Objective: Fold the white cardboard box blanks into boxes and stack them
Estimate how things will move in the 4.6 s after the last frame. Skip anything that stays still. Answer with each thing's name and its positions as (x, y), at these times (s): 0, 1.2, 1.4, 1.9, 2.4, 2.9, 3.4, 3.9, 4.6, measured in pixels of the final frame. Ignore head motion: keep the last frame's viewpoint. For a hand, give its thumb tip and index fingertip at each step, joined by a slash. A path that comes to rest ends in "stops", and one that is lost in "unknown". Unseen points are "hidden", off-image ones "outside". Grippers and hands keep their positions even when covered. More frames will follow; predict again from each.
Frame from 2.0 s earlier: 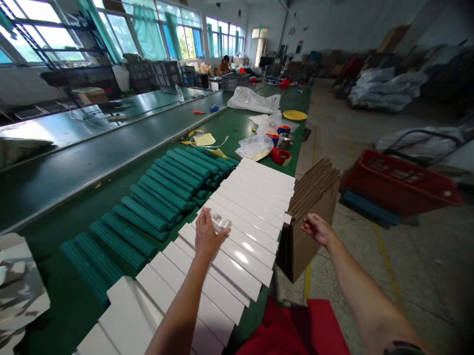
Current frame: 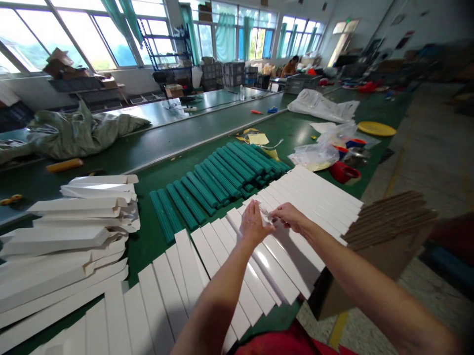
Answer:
long white cardboard box: (196, 278) (200, 290) (200, 292) (158, 258) (163, 287) (173, 282) (167, 265) (170, 273) (168, 289)
strip of clear tape: hidden hidden hidden (166, 236) (121, 299) (127, 305) (151, 280) (123, 287) (129, 287)
right hand: (268, 216)/(275, 215) (230, 243)/(238, 245) (217, 244)/(226, 245) (170, 249)/(180, 245) (147, 306)/(151, 309) (152, 315)/(161, 310) (173, 290)/(181, 286) (140, 288)/(150, 288) (131, 299)/(155, 297)

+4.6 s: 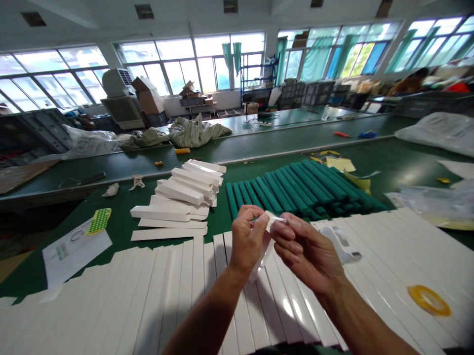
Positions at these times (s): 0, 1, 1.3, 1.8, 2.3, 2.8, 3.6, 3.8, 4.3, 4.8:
long white cardboard box: (262, 247) (263, 247) (260, 246) (257, 244) (252, 246) (248, 226) (255, 269) stops
strip of clear tape: (273, 221) (285, 229) (280, 230) (274, 226) hidden hidden hidden hidden hidden hidden
left hand: (266, 214)/(270, 224) (269, 219)/(271, 227) (264, 216)/(266, 224) (259, 211)/(260, 211) (251, 208)/(260, 211) (251, 220)/(222, 200) unknown
right hand: (288, 223)/(295, 231) (296, 226)/(307, 239) (290, 229)/(299, 239) (282, 225)/(286, 235) (263, 224)/(275, 237) (236, 264)/(240, 258) (304, 275)/(306, 282) (389, 291)/(387, 303) (425, 305)/(426, 291) (341, 236)/(347, 233)

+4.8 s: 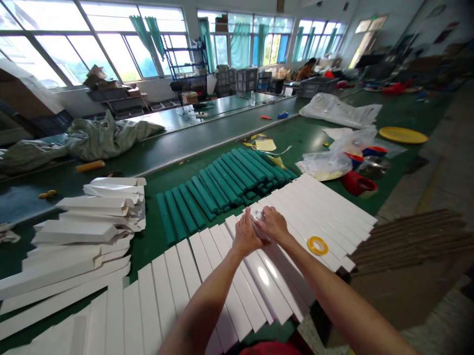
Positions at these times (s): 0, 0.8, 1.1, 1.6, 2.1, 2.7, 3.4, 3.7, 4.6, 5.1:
empty white tape core ring: hidden hidden hidden hidden (258, 208) (249, 234) (219, 268) (222, 271) (215, 265) (220, 262)
small white dispenser spool: hidden hidden hidden hidden (261, 208) (251, 233) (225, 262) (228, 266) (223, 263) (224, 261)
left hand: (267, 242)/(249, 208) (264, 243)/(247, 209) (266, 241)/(248, 209) (267, 241)/(250, 210) (261, 239)/(248, 211) (252, 236)/(252, 229) (218, 270)/(222, 265) (224, 274)/(226, 283) (220, 272)/(218, 256) (225, 268)/(227, 261)
right hand: (258, 220)/(263, 215) (259, 218)/(261, 217) (265, 222)/(253, 215) (260, 220)/(253, 219) (256, 214)/(254, 208) (250, 237)/(244, 223) (219, 268)/(221, 260) (219, 269)/(226, 273) (214, 263)/(221, 260) (222, 260)/(228, 259)

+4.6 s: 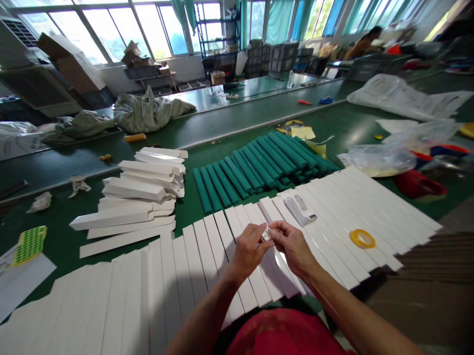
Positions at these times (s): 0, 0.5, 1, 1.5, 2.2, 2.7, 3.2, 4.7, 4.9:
yellow tape roll: (362, 239) (362, 239) (362, 239) (362, 239) (368, 232) (288, 235) (264, 234) (276, 231) (274, 232)
empty white tape core ring: (267, 234) (268, 233) (274, 238) (254, 232) (244, 227) (240, 228) hidden hidden hidden
small white dispenser spool: (265, 236) (263, 234) (231, 205) (224, 208) stops
left hand: (272, 240)/(269, 226) (273, 238)/(273, 233) (245, 211)/(238, 200) (255, 236)/(255, 229) (249, 229)/(243, 219) (245, 233)/(242, 220) (262, 242)/(266, 224) (278, 233)/(276, 231) (272, 231)/(270, 232)
right hand: (268, 231)/(270, 230) (271, 231)/(274, 232) (277, 235)/(278, 234) (292, 230)/(293, 234) (355, 234)/(362, 222) (285, 242)/(285, 225) (266, 236)/(260, 231) (283, 235)/(266, 223) (279, 236)/(265, 224)

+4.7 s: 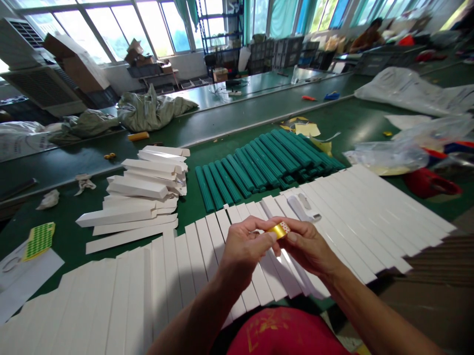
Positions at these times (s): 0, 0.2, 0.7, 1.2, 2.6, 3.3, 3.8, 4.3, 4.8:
yellow tape roll: (278, 232) (276, 232) (276, 234) (275, 231) (274, 237) (269, 231) (274, 240) (271, 252) (265, 268)
left hand: (280, 234)/(278, 231) (274, 232)/(272, 233) (276, 232)/(272, 237) (276, 226)/(267, 236) (270, 237)/(267, 236) (264, 219)/(266, 225) (266, 229)/(275, 235) (254, 245)/(252, 257) (245, 258)/(250, 264)
right hand: (286, 235)/(269, 222) (282, 236)/(268, 224) (275, 240)/(268, 233) (273, 238)/(269, 235) (275, 243)/(272, 239) (272, 237)/(269, 234) (276, 237)/(274, 245) (269, 247)/(265, 253) (263, 264)/(259, 271)

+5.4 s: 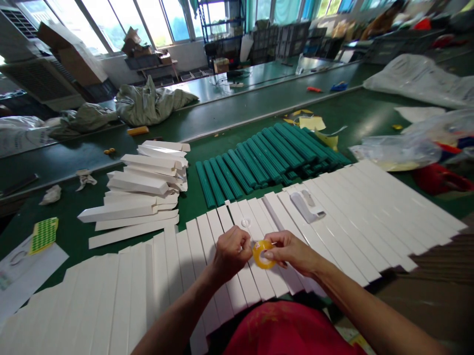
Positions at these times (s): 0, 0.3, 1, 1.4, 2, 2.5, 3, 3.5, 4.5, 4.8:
yellow tape roll: (264, 253) (263, 249) (268, 245) (274, 247) (270, 227) (270, 220) (267, 222) (274, 221) (273, 213) (275, 214)
empty white tape core ring: (245, 222) (245, 222) hidden hidden (245, 222) (245, 218) (258, 225) (240, 228) hidden hidden
small white dispenser spool: (227, 202) (227, 202) (227, 202) (227, 202) (227, 202) (227, 202) (227, 202) (227, 203) (268, 215) (269, 217)
left hand: (244, 240)/(248, 247) (245, 236)/(249, 241) (256, 243)/(261, 232) (266, 244)/(271, 241) (251, 232)/(240, 212) (251, 222)/(245, 208) (260, 227)/(254, 212) (231, 204)/(228, 201) (270, 219)/(274, 210) (275, 220)/(275, 216)
right hand: (264, 256)/(266, 256) (263, 250)/(264, 251) (272, 240)/(264, 244) (276, 238)/(268, 245) (271, 222)/(270, 227) (274, 215)/(271, 219) (273, 217)/(268, 221) (277, 216)/(274, 221) (279, 211)/(273, 214) (281, 215)/(273, 211)

